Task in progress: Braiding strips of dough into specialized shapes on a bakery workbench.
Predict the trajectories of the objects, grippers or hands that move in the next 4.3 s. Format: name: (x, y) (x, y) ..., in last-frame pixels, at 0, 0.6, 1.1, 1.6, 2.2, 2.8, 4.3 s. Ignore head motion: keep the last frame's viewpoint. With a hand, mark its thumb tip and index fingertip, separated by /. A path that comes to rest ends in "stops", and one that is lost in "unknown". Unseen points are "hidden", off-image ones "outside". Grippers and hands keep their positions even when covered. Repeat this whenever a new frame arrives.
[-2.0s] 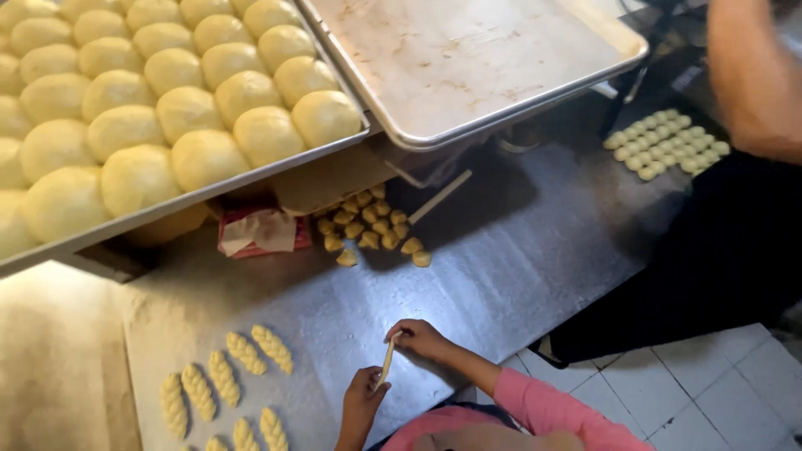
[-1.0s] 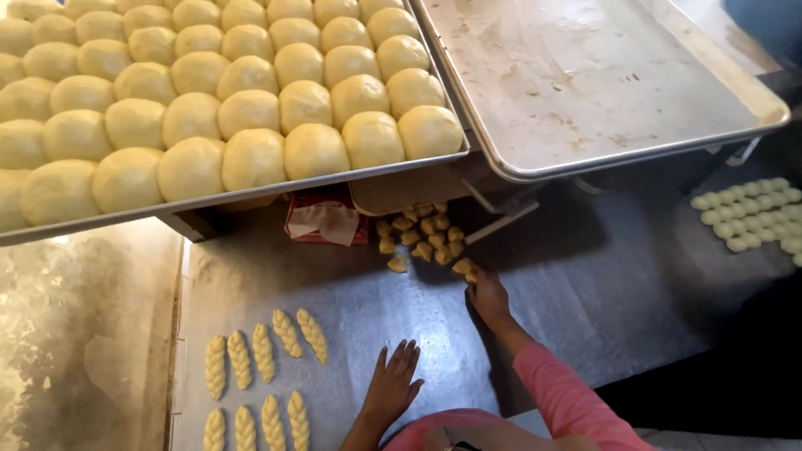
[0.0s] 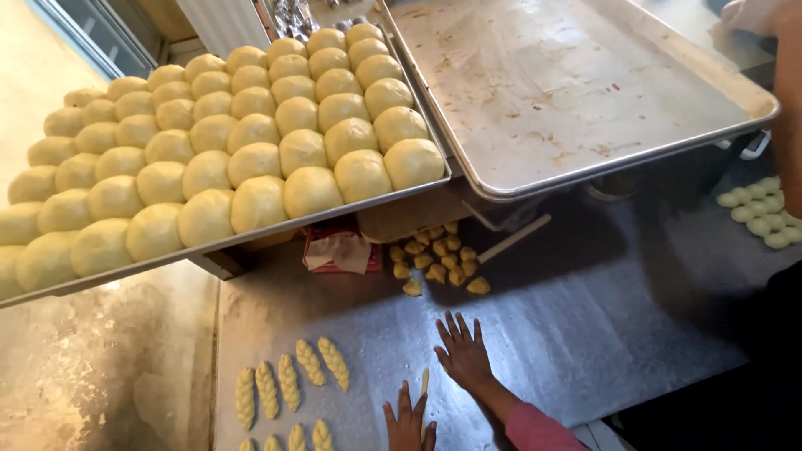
dough strand worked into a braid: (425, 382) (415, 406) stops
dough piece rolled into a strand: hidden hidden hidden hidden (479, 404) (469, 393) (418, 433)
dough piece rolled into a strand: (479, 286) (479, 286) (479, 286) (479, 286) (479, 286) (479, 286) (458, 302)
left hand: (435, 421)/(423, 394) (475, 380)/(460, 351) (484, 438)/(469, 394) (475, 389)/(461, 357) (478, 449)/(473, 407) (468, 397)/(460, 361) (415, 429)/(407, 396)
right hand: (435, 349)/(440, 320) (446, 417)/(450, 360) (469, 450)/(474, 396) (468, 376)/(471, 348) (486, 419)/(486, 388) (476, 390)/(483, 361) (469, 312)/(466, 295)

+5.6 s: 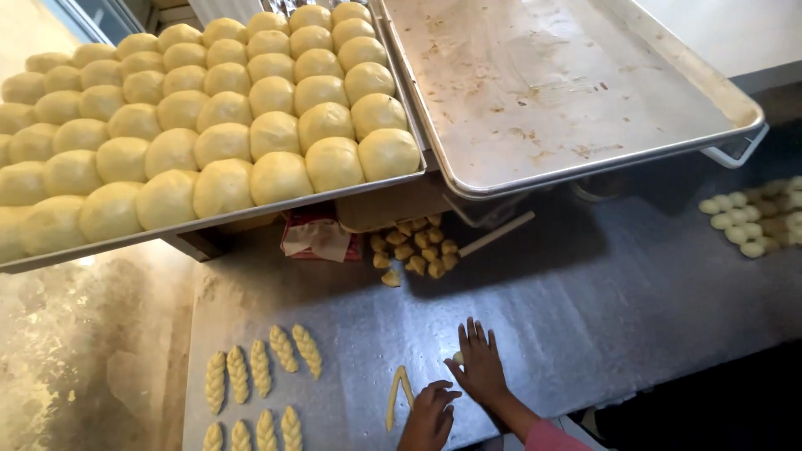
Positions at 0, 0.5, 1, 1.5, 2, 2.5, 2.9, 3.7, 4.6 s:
dough piece rolled into a strand: (459, 358) (492, 394) hidden hidden hidden (492, 406) (487, 373) (387, 437) (352, 432)
left hand: (449, 416)/(459, 396) (480, 412)/(485, 379) (483, 413)/(490, 382) (474, 409)/(482, 382) (499, 394)/(490, 362) (493, 424)/(476, 378) (490, 378)/(481, 345) (409, 376)/(413, 367) (395, 388)/(394, 362)
right hand: (446, 363)/(462, 328) (549, 357)/(549, 354) outside outside (469, 401)/(476, 364) (486, 427)/(483, 388) (491, 378)/(490, 349) (420, 439)/(431, 429) outside/(394, 424)

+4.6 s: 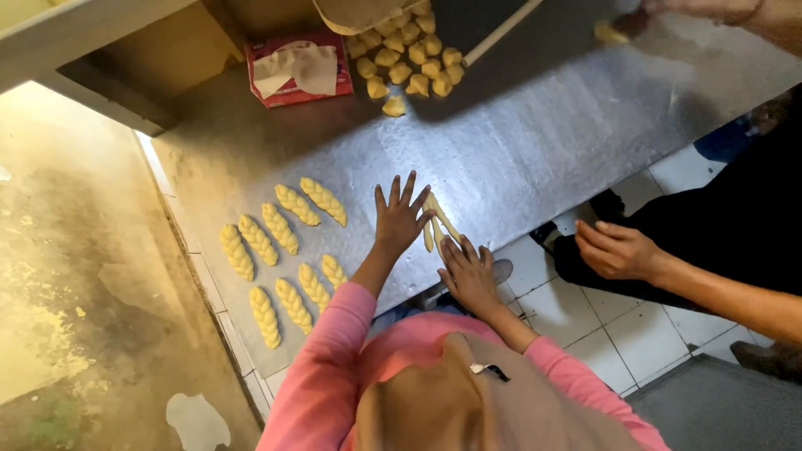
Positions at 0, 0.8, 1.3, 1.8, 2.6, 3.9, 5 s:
dough strand worked into a braid: (427, 233) (429, 243) (421, 227) (404, 218) (430, 220) stops
dough piece rolled into a strand: (446, 222) (446, 222) (450, 223) (406, 231) (408, 234) hidden hidden
dough piece rolled into a strand: (439, 234) (432, 248) (418, 242) (418, 242) (439, 212) hidden hidden
left hand: (436, 212)/(427, 190) (433, 241)/(431, 209) (415, 251)/(411, 245) (385, 222)/(387, 217) (454, 258)/(454, 241) (400, 234)/(396, 228) (417, 244)/(415, 240)
right hand: (440, 268)/(441, 243) (436, 292)/(438, 261) (466, 227)/(468, 226) (408, 250)/(411, 240) (454, 205)/(452, 206) (444, 244)/(433, 225) (427, 269)/(427, 257)

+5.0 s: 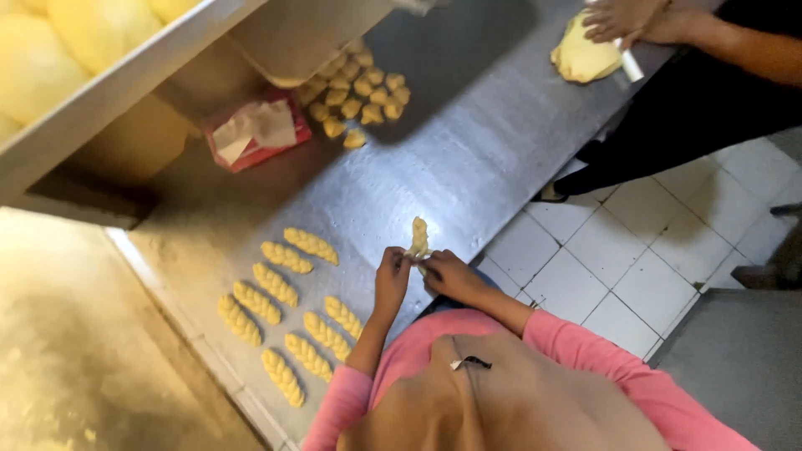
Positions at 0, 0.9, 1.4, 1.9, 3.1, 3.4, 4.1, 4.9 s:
left hand: (412, 258)/(409, 255) (431, 278)/(437, 270) (415, 263)/(414, 257) (433, 272)/(433, 267) (430, 271)/(430, 269) (436, 282)/(440, 271) (418, 243)/(427, 225) (424, 232)/(429, 233)
right hand: (427, 280)/(424, 269) (436, 259)/(440, 252) (428, 277)/(432, 271) (441, 266)/(445, 257) (440, 285)/(437, 280) (447, 269)/(449, 263) (440, 281)/(436, 271) (437, 280)/(423, 265)

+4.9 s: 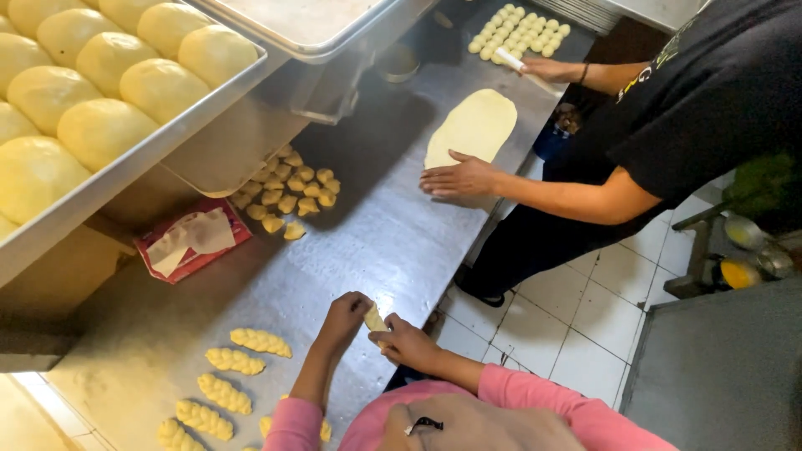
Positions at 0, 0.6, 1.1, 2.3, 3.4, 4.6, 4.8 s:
right hand: (388, 351)/(371, 340) (387, 354)/(378, 349) (390, 357)/(374, 344) (376, 318)/(371, 308) (375, 336)/(370, 310) stops

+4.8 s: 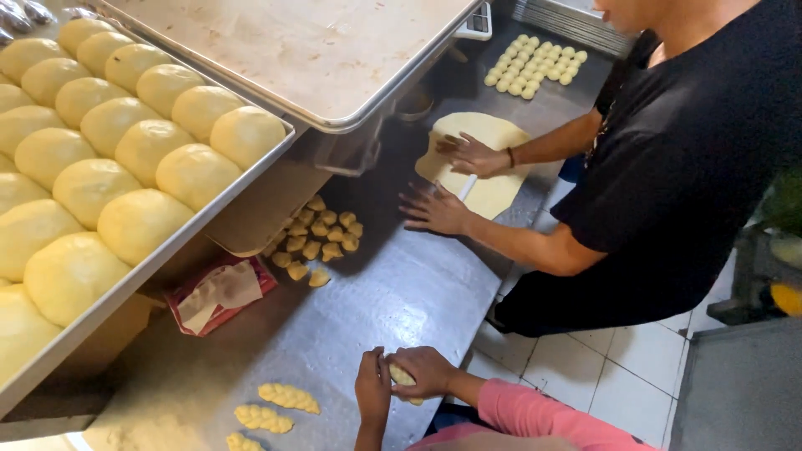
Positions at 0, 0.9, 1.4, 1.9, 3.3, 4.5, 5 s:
dough strand worked into a braid: (402, 377) (405, 381) (399, 364) (399, 364) (405, 381) outside outside
small dough lump: (318, 278) (318, 278) (318, 278) (318, 278) (318, 278) (320, 282) (428, 315)
left hand: (384, 362)/(382, 353) (383, 351)/(365, 337) (369, 342)/(362, 307) (366, 339)/(361, 313) (399, 360)/(397, 355) (329, 299)/(331, 278) (424, 326)/(412, 311)
right hand: (394, 392)/(389, 364) (400, 366)/(397, 337) (380, 340)/(357, 306) (373, 336)/(364, 311) (416, 403)/(415, 377) (486, 373)/(480, 364) (518, 335)/(510, 328)

